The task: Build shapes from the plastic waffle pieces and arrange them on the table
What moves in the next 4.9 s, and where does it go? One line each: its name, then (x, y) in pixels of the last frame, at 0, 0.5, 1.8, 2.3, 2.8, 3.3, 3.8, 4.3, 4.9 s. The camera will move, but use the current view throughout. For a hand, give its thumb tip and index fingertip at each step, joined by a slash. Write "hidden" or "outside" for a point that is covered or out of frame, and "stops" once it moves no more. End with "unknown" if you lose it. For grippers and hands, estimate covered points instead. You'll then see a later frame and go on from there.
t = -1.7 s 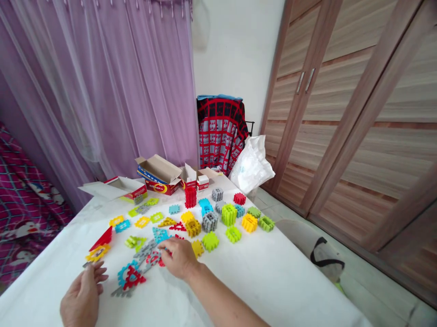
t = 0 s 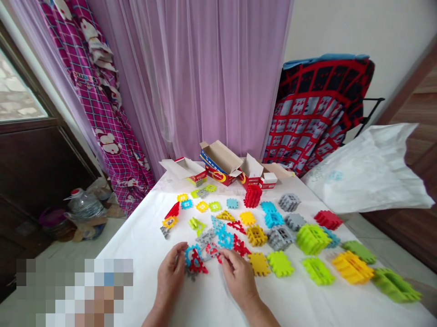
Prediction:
yellow square waffle piece with round hole: (169, 222) (169, 222) (169, 222) (183, 228) (183, 232) (181, 232) (213, 254) (216, 255) (215, 259)
grey triangular waffle piece: (165, 233) (165, 233) hidden (174, 223) (168, 226) stops
left hand: (183, 252)/(186, 246) (183, 253)/(185, 248) (171, 225)/(168, 219) (179, 225)/(179, 231) (180, 237)/(180, 225) (182, 238)/(173, 222) (208, 261)/(200, 236) (205, 256)/(205, 252) (212, 264)/(207, 267)
right hand: (225, 257)/(217, 252) (225, 260)/(218, 255) (223, 263)/(214, 261) (222, 263)/(213, 260) (222, 265)/(213, 262) (221, 265)/(213, 261) (221, 256)/(218, 247) (225, 254)/(221, 246) (225, 259)/(221, 247)

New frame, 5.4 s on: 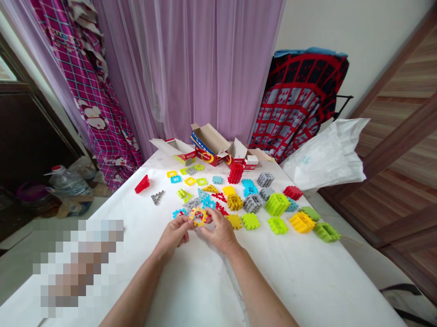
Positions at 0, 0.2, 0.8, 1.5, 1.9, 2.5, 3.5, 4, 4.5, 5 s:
yellow square waffle piece with round hole: (199, 217) (197, 220) (196, 218) (201, 224) (210, 223) (304, 211) (303, 216) (303, 216) (302, 217) hidden
right hand: (202, 227)/(202, 210) (200, 230)/(200, 211) (201, 226)/(198, 225) (203, 232)/(202, 235) (214, 231)/(212, 234) (309, 221)/(303, 221) (311, 222)/(309, 225) (311, 223)/(307, 225) (312, 222)/(306, 221) (263, 219)/(258, 220)

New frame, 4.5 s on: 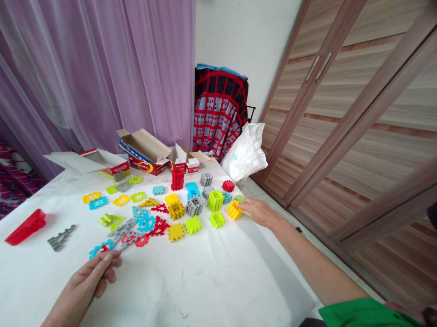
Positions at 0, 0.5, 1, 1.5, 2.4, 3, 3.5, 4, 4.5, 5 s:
left hand: (115, 254)/(122, 258) (113, 247)/(121, 251) (112, 247)/(122, 248) (117, 247)/(123, 254) (117, 248)/(121, 253) (109, 248)/(118, 252) (113, 248)/(121, 254) (114, 249)/(121, 254) (115, 248)/(123, 254) (116, 249)/(122, 257)
right hand: (241, 209)/(238, 210) (201, 221)/(198, 224) (151, 268)/(147, 271) (156, 263)/(151, 266) (138, 260)/(137, 263) (202, 212)/(200, 206) (207, 209)/(207, 202) (204, 209)/(204, 202) (196, 210)/(203, 201) (193, 209)/(203, 200)

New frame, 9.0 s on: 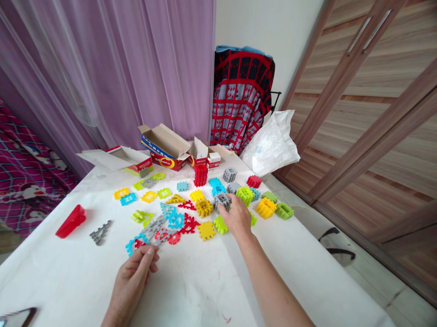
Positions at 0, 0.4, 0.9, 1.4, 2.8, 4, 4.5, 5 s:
blue square window waffle piece: (128, 199) (128, 199) (128, 199) (128, 199) (128, 195) (131, 220) stops
left hand: (155, 248)/(159, 254) (156, 247)/(159, 254) (155, 248)/(158, 255) (128, 247)/(133, 251) (135, 194)/(132, 188) (158, 182)/(157, 178) (144, 200)/(153, 196) (157, 185)/(155, 181)
right hand: (222, 204)/(226, 196) (223, 205)/(226, 198) (224, 205)/(226, 197) (181, 248)/(178, 251) (183, 246)/(175, 250) unknown

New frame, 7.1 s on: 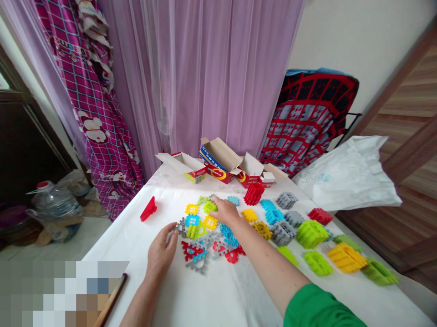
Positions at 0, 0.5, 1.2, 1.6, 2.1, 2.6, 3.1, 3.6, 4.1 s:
lime green square window waffle piece: (210, 207) (208, 217) (220, 259) (252, 266) (359, 267) (322, 258) (320, 258) (326, 258) (331, 263)
left hand: (175, 231)/(176, 225) (182, 230)/(180, 224) (222, 257)/(211, 258) (224, 260)/(217, 254) (213, 255)/(206, 250) (213, 255)/(206, 250) (213, 256)/(206, 253) (211, 254)/(206, 253) (192, 239)/(189, 235)
right hand: (212, 213)/(212, 203) (214, 224)/(210, 206) (222, 271)/(219, 246) (254, 282)/(250, 254) (368, 283)/(345, 254) (335, 273)/(312, 249) (330, 271)/(310, 249) (335, 261)/(312, 246) (242, 271)/(234, 274)

